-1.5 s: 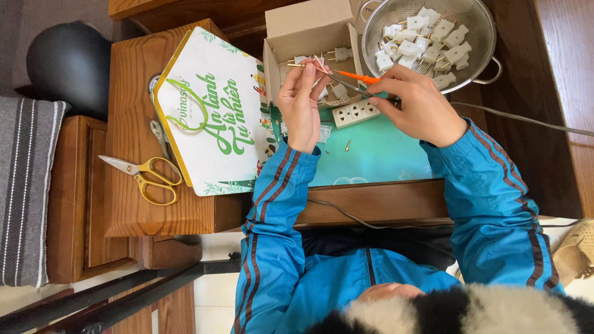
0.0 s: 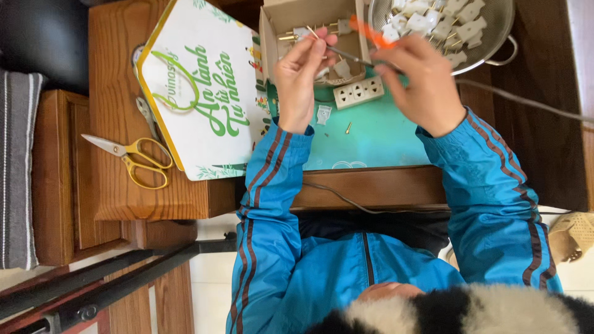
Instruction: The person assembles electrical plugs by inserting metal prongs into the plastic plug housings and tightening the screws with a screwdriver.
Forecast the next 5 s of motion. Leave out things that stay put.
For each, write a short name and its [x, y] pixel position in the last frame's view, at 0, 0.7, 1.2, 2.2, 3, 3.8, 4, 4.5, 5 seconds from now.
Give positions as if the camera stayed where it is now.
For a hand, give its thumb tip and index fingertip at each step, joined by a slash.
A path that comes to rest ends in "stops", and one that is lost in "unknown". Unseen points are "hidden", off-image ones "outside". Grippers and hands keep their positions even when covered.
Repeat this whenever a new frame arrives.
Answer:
orange screwdriver: [371, 34] [370, 113] hidden hidden [377, 117] stops
grey electrical cable: [478, 84] [443, 70] [454, 76] [470, 80] [474, 96] stops
small brass plug prong: [348, 128] [348, 128] hidden hidden hidden [367, 63] stops
left hand: [322, 46]/[326, 37] [291, 43]/[295, 27] [304, 41]/[307, 28] [305, 41]/[312, 41] [368, 77]/[365, 61] [371, 72]/[369, 62] stops
right hand: [379, 67]/[375, 54] [382, 112]/[385, 110] [350, 132]/[340, 122] [353, 128]/[345, 129] [370, 72]/[367, 66] [372, 57]/[373, 56] stops

